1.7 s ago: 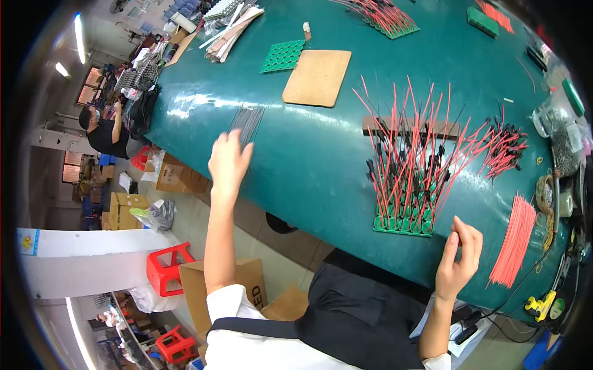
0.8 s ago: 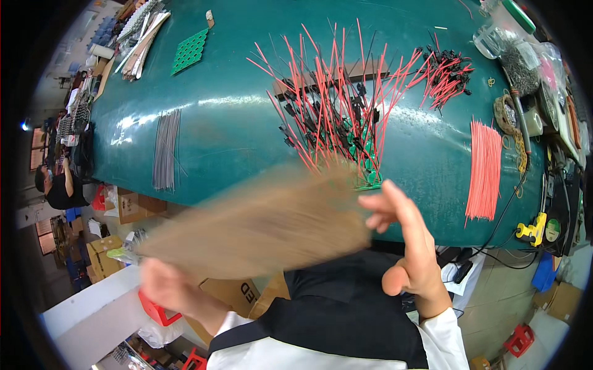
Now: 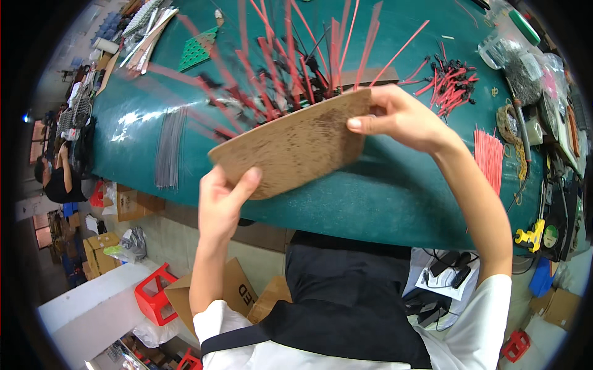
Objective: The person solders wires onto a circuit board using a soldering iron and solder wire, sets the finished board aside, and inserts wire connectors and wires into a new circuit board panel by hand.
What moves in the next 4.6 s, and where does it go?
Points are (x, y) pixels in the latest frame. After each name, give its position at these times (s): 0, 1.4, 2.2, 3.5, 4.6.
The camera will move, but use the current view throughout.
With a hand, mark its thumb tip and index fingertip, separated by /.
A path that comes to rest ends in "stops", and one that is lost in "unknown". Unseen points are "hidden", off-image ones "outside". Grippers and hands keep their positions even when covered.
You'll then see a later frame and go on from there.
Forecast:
tan fiberboard pad: (292, 143) (334, 185) stops
green circuit board panel with red and black wires: (283, 106) (336, 179) (332, 179) (328, 185) (328, 185)
rusty metal bar: (357, 79) (357, 79) (381, 116) (378, 124) (378, 124)
gray soldering iron: (521, 122) (521, 122) (521, 122) (537, 187) (381, 250)
thin silver solder wire: hidden hidden hidden (187, 209) (328, 238)
left hand: (256, 171)/(254, 151) (331, 214)/(353, 172) (346, 208)/(336, 167) (183, 216)/(190, 214) (321, 243)/(317, 242)
right hand: (347, 126)/(332, 111) (326, 119)/(317, 124) (376, 159)/(354, 148) (542, 269)/(546, 204) (381, 256)/(380, 245)

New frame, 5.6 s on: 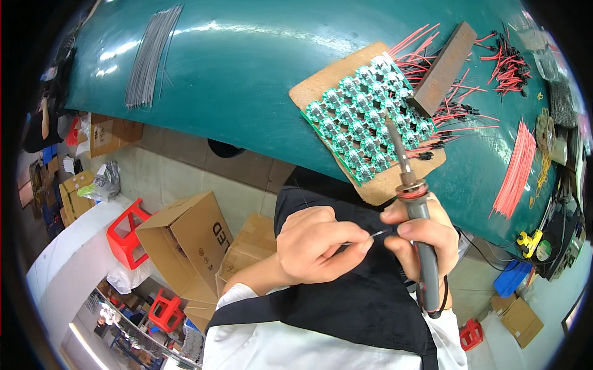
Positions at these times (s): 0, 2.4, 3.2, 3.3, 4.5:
gray soldering iron: (418, 213) (466, 348) (492, 207) (489, 202) (479, 198)
thin silver solder wire: (376, 234) (216, 287) (375, 173) (375, 171) (385, 169)
right hand: (378, 260)/(394, 220) (441, 281)/(483, 271) (482, 227)/(473, 193) (480, 226)/(470, 197) (452, 224)/(458, 211)

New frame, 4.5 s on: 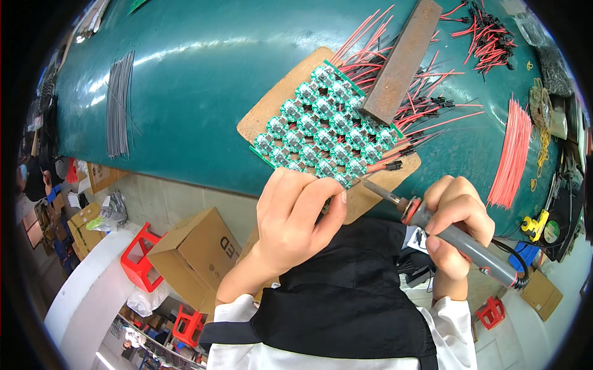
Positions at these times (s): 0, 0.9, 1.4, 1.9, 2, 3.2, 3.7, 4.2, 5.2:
gray soldering iron: (439, 229) (457, 221) (466, 210) (472, 200) (496, 204) (438, 220) (439, 221) (421, 236) (402, 249)
thin silver solder wire: (350, 186) (362, 178) (373, 169) (381, 153) (369, 148) (373, 143) (367, 144) (360, 155) (347, 169)
left hand: (331, 188)/(336, 188) (344, 183)/(346, 179) (354, 170)/(364, 165) (357, 158)/(366, 147) (342, 155)/(352, 142) (354, 146)/(362, 139) (350, 150)/(356, 140) (342, 159)/(350, 153) (328, 171)/(336, 167)
right hand: (428, 239)/(433, 225) (447, 239)/(452, 226) (456, 225)/(461, 212) (464, 216)/(468, 203) (488, 219)/(495, 206) (415, 204)/(434, 190) (419, 204)/(439, 192) (405, 217)/(420, 206) (383, 226)/(398, 219)

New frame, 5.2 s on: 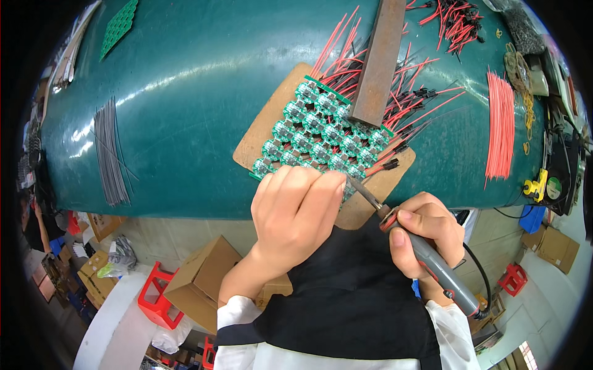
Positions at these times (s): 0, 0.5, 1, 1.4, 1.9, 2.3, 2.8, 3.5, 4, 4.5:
gray soldering iron: (413, 242) (413, 252) (403, 258) (399, 256) (387, 273) (384, 271) (401, 241) (416, 227) (403, 242) (426, 221)
thin silver solder wire: (346, 178) (335, 197) (332, 198) (333, 194) (322, 211) (322, 206) (320, 205) (329, 192) (307, 204) (326, 200)
left hand: (328, 182)/(336, 178) (318, 204)/(316, 200) (317, 200)/(318, 199) (318, 196)/(319, 196) (310, 210)/(309, 210) (314, 209)/(308, 209) (308, 208)/(307, 210) (313, 199)/(313, 199) (298, 215)/(294, 215) (316, 205)/(313, 204)
right hand: (391, 224)/(404, 216) (393, 238)/(409, 230) (385, 246)/(399, 237) (378, 239)/(391, 230) (366, 256)/(379, 251) (364, 251)/(373, 246) (377, 231)/(380, 223) (390, 221)/(394, 210) (378, 235)/(381, 226) (402, 215)/(409, 203)

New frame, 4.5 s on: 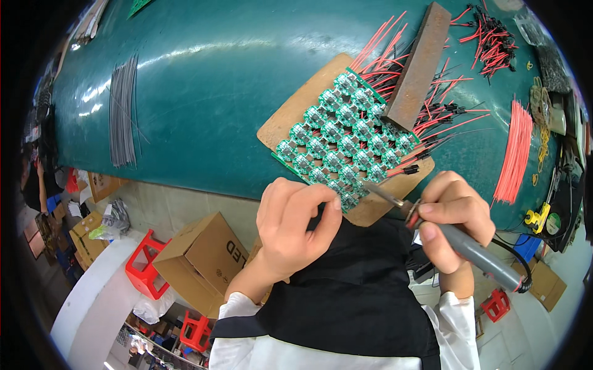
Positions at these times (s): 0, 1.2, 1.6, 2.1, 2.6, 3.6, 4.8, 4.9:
gray soldering iron: (440, 230) (461, 201) (475, 189) (475, 209) (448, 209) (435, 234) (430, 247) (414, 255)
thin silver solder wire: (345, 193) (375, 160) (387, 148) (373, 135) (383, 132) (353, 158) (336, 183) (339, 181)
left hand: (333, 196)/(332, 195) (355, 164)/(364, 161) (371, 158)/(377, 152) (360, 144)/(362, 134) (364, 141)/(372, 131) (340, 165)/(341, 156) (319, 181)/(317, 177) (324, 185)/(322, 180)
right hand: (418, 221)/(427, 210) (437, 190)/(445, 179) (454, 181)/(462, 167) (452, 196)/(467, 185) (431, 188)/(445, 182) (414, 218)/(429, 210) (411, 228)/(426, 222) (399, 237)/(413, 231)

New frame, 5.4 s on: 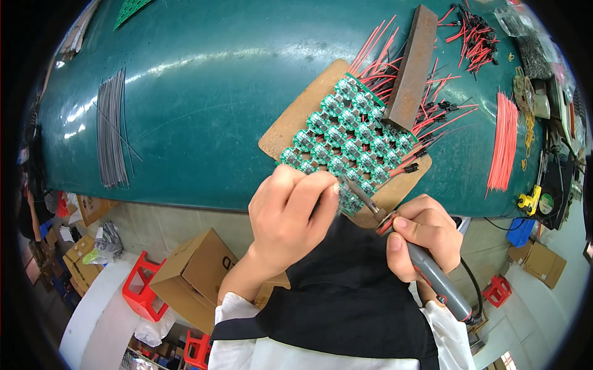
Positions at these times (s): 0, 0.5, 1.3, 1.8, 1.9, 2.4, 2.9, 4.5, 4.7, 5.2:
gray soldering iron: (408, 244) (394, 258) (406, 229) (422, 210) (424, 209) (437, 195) (442, 193) (453, 186) (442, 188) (441, 204)
thin silver solder wire: (340, 179) (331, 193) (327, 191) (337, 176) (340, 176) (352, 162) (347, 164) (368, 123) (368, 123) (354, 137)
left hand: (324, 183)/(327, 180) (319, 196)/(321, 194) (315, 195)/(315, 195) (324, 183)/(329, 181) (328, 184)/(330, 181) (339, 176)/(342, 170) (338, 174)/(338, 173) (348, 131)/(351, 123) (352, 129)/(358, 119) (341, 145)/(341, 135)
right hand: (390, 228)/(402, 221) (374, 243)/(386, 238) (386, 221)/(388, 212) (402, 206)/(407, 195) (402, 206)/(407, 193) (415, 191)/(421, 180) (416, 187)/(421, 175) (435, 175)/(450, 163) (417, 170)/(433, 164) (418, 188)/(432, 180)

